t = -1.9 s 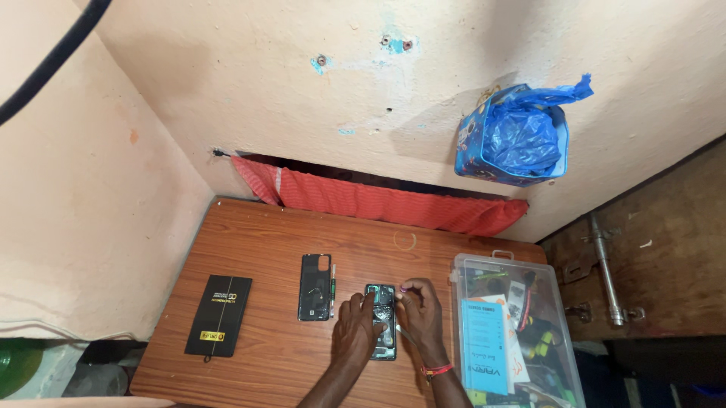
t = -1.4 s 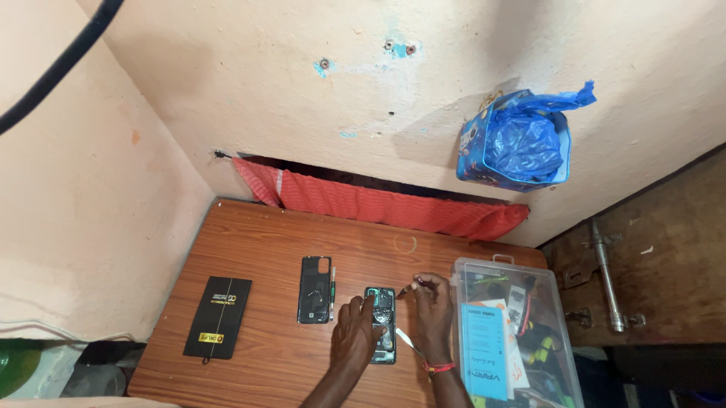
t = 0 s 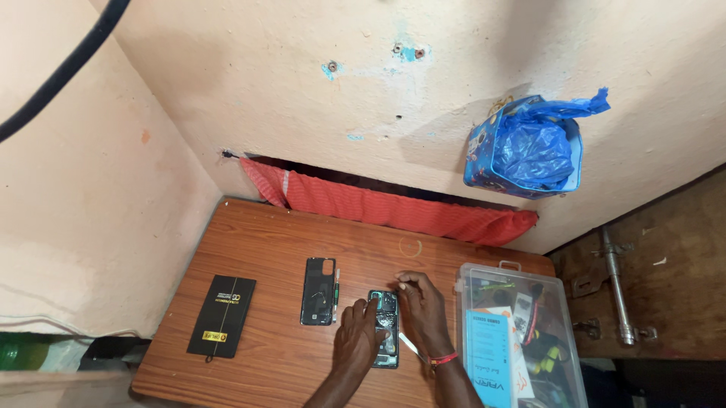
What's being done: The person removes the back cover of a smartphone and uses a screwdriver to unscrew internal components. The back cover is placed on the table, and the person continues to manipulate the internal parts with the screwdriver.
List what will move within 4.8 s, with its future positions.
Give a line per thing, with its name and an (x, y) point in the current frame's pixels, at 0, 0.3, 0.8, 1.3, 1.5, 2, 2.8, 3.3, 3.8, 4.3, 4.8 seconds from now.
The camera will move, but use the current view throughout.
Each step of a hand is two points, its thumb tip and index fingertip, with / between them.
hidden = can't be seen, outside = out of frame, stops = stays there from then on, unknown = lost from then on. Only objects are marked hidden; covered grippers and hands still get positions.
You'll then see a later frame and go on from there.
dark precision screwdriver: (400, 287) (401, 285) (399, 287) (399, 285) (401, 286) (405, 288) (395, 299) (374, 291) (381, 289) (390, 296) (384, 297)
left hand: (388, 337)/(373, 297) (389, 337)/(373, 297) (388, 337)/(373, 297) (387, 336)/(372, 296) (387, 337)/(373, 297) (387, 336)/(372, 298) (374, 307)/(372, 306) (331, 309)/(331, 308) (320, 303)/(320, 302) (372, 317)/(365, 301) (369, 316)/(365, 300)
right hand: (404, 283)/(399, 278) (406, 281)/(401, 277) (397, 284)/(402, 279) (405, 283)/(400, 278) (403, 279)/(403, 275) (413, 284)/(417, 275) (406, 291)/(414, 283) (387, 284)/(395, 277) (389, 286)/(396, 277) (395, 293)/(400, 286) (388, 295)/(393, 288)

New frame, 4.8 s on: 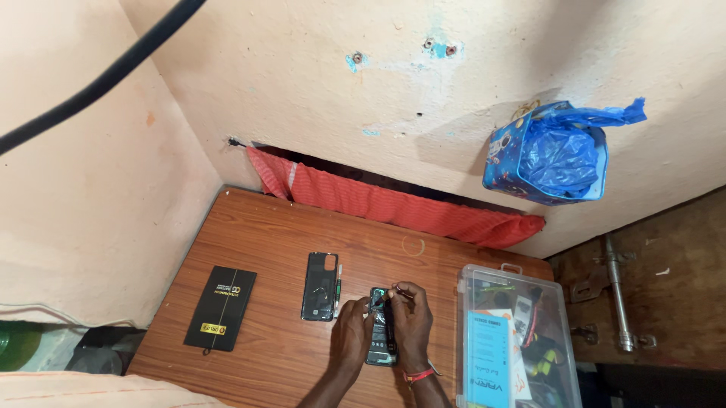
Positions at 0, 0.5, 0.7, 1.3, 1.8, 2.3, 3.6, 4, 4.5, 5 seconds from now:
dark precision screwdriver: (388, 296) (374, 308) (374, 306) (375, 306) (377, 303) (381, 301) (377, 298) (379, 299) (381, 298) (387, 296)
right hand: (392, 294)/(398, 287) (375, 307)/(383, 299) (377, 303)/(380, 299) (377, 303)/(376, 300) (378, 297)/(383, 293) (385, 296)/(381, 291) (378, 294)/(379, 289) (383, 296)/(383, 292) (384, 299)/(386, 291) (390, 291)/(393, 285)

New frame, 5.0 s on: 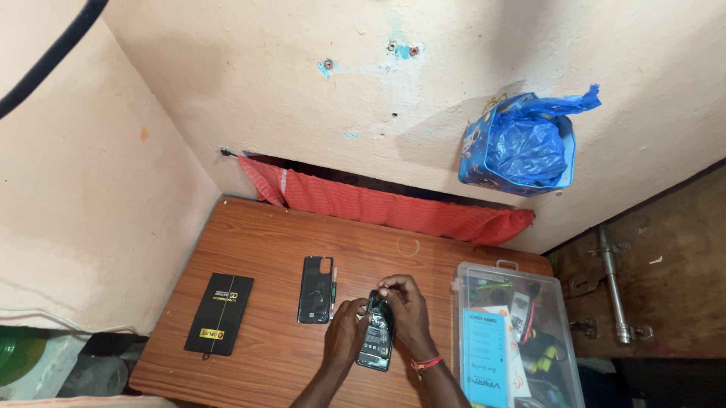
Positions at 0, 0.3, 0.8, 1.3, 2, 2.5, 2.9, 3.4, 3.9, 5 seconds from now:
dark precision screwdriver: (379, 295) (396, 288) (386, 279) (385, 280) (383, 281) (373, 287) (373, 285) (373, 282) stops
right hand: (382, 290)/(385, 284) (401, 279)/(408, 274) (394, 271)/(398, 267) (393, 273)/(397, 268) (389, 275)/(393, 270) (370, 287)/(375, 283) (378, 282)/(371, 279) (372, 278)/(376, 273) (384, 275)/(379, 270) (378, 273)/(374, 269)

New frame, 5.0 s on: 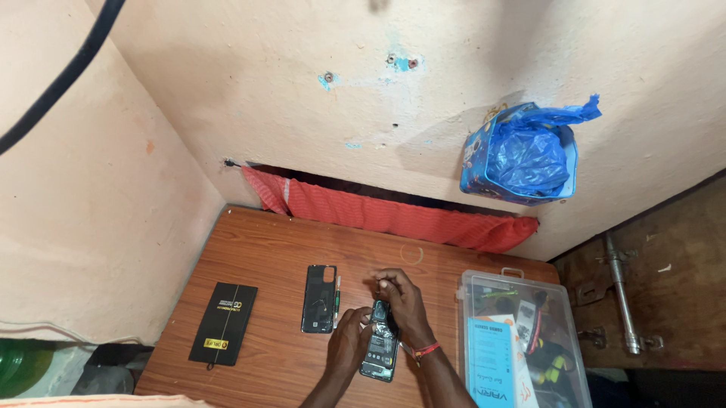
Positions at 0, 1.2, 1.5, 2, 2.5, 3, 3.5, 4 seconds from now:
dark precision screwdriver: (381, 288) (408, 287) (416, 293) (415, 296) (404, 293) (395, 295) (390, 295) (396, 294)
right hand: (384, 284)/(379, 280) (420, 275)/(428, 267) (424, 287)/(431, 281) (423, 288)/(429, 282) (410, 287)/(414, 282) (398, 291)/(397, 286) (394, 294)/(391, 288) (397, 288)/(398, 283)

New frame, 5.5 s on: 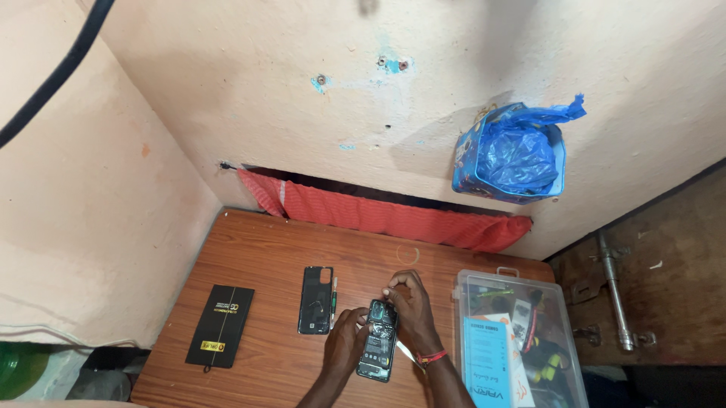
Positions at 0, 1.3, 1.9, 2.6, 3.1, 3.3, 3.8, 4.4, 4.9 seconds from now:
dark precision screwdriver: (386, 292) (387, 292) (388, 294) (403, 296) (399, 312) (399, 312) (395, 312) (384, 317) (390, 313)
right hand: (385, 291)/(390, 288) (391, 290)/(386, 286) (389, 292)/(391, 285) (409, 293)/(413, 281) (403, 308)/(408, 298) (405, 308)/(410, 297) (398, 312)/(400, 302) (386, 314)/(383, 311) (394, 311)/(390, 307)

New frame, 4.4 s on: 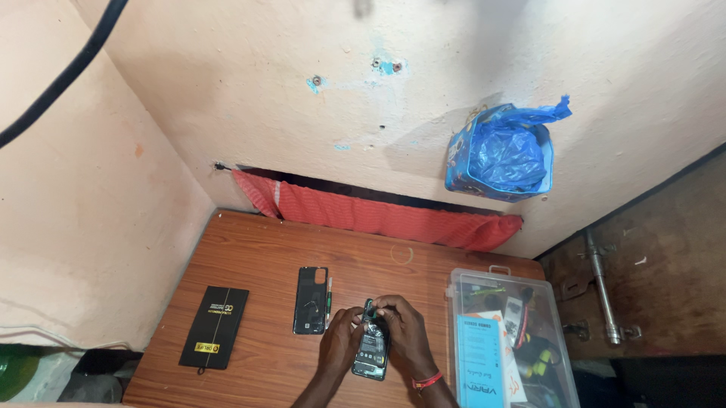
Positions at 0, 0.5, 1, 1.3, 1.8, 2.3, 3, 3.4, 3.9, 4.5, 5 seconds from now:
dark precision screwdriver: (379, 313) (385, 309) (382, 312) (386, 308) (384, 309) (385, 308) (387, 306) (387, 304) (387, 300) (381, 301) (380, 302)
right hand: (381, 310)/(378, 307) (389, 307)/(385, 304) (383, 310)/(384, 303) (389, 305)/(383, 300) (387, 305)/(383, 299) (385, 306)/(385, 300) (390, 302)/(384, 298) (391, 301)/(387, 294) (390, 299)/(396, 286) (382, 298)/(385, 289) (381, 299)/(383, 290)

